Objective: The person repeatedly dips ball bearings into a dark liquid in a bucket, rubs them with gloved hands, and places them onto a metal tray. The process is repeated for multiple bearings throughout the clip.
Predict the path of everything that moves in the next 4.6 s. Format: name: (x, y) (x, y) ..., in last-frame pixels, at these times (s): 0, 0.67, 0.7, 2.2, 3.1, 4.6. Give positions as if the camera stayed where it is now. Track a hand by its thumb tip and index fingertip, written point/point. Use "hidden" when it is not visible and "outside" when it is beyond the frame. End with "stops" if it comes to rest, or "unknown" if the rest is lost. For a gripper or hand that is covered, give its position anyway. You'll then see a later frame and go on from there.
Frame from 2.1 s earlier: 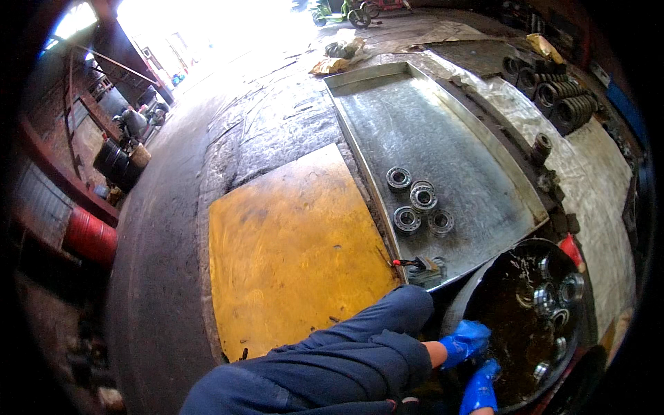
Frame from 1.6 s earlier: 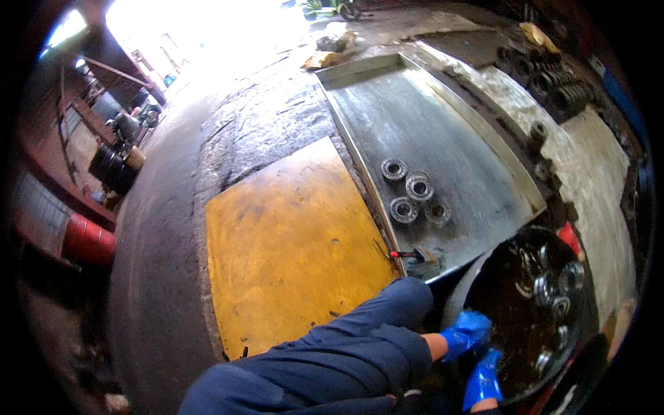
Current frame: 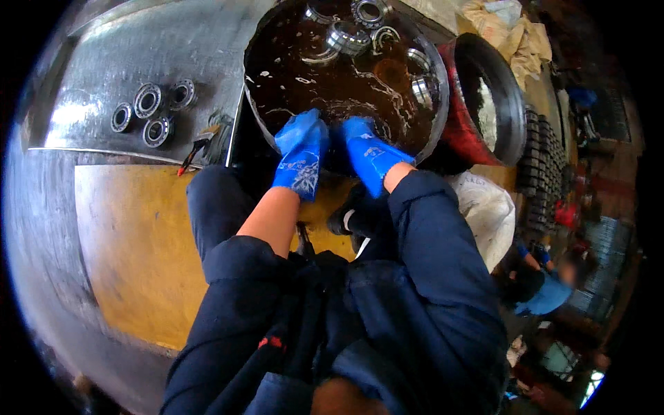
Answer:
steel double-row roller bearing: hidden (375, 107) (373, 107) (339, 109) (355, 101) (337, 102)
left hand: (316, 120)/(313, 118) (313, 123)/(305, 120) (311, 123)/(303, 120) (334, 107)/(338, 90) (343, 96)/(342, 91) (315, 68)/(337, 77)
right hand: (327, 126)/(341, 120) (396, 113)/(385, 111) (392, 113)/(382, 110) (360, 110)/(361, 106) (357, 110)/(362, 102) (356, 110)/(347, 111)

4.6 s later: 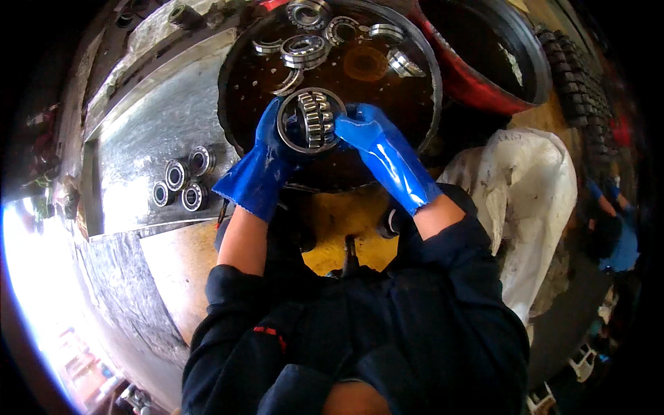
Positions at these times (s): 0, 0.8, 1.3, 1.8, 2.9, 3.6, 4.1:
steel double-row roller bearing: (311, 120) (302, 126) (310, 125) (221, 133) (145, 214) stops
left hand: (278, 98)/(303, 95) (269, 106)/(290, 107) (290, 104)/(308, 105) (210, 125)/(228, 112) (241, 103)/(247, 94) (260, 89)/(268, 88) (254, 91)/(263, 92)
right hand: (334, 120)/(331, 122) (330, 110)/(328, 107) (336, 100)/(347, 102) (321, 98)/(314, 104) (330, 137)/(339, 121) (401, 63)/(407, 58) (407, 75)/(405, 69)

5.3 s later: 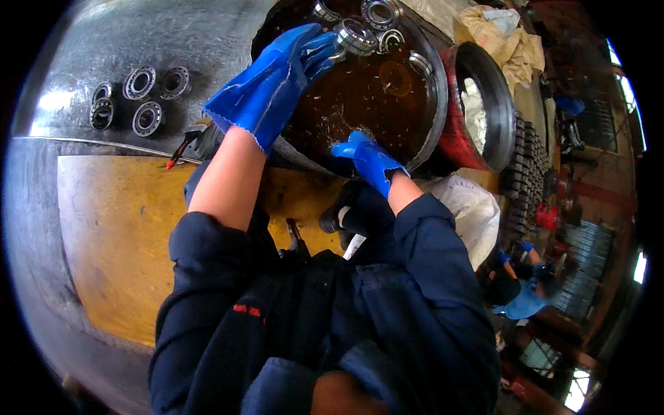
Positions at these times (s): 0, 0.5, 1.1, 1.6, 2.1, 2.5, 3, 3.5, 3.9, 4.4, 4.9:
right hand: (333, 150)/(332, 137) (325, 146)/(333, 139) (336, 136)/(345, 136) (333, 141)/(343, 134) (336, 140)/(347, 137) (338, 147)/(347, 142) (344, 146)/(345, 138) (337, 142)/(339, 133) (346, 138)/(351, 133) (341, 135)/(349, 131) (340, 138)/(345, 132)

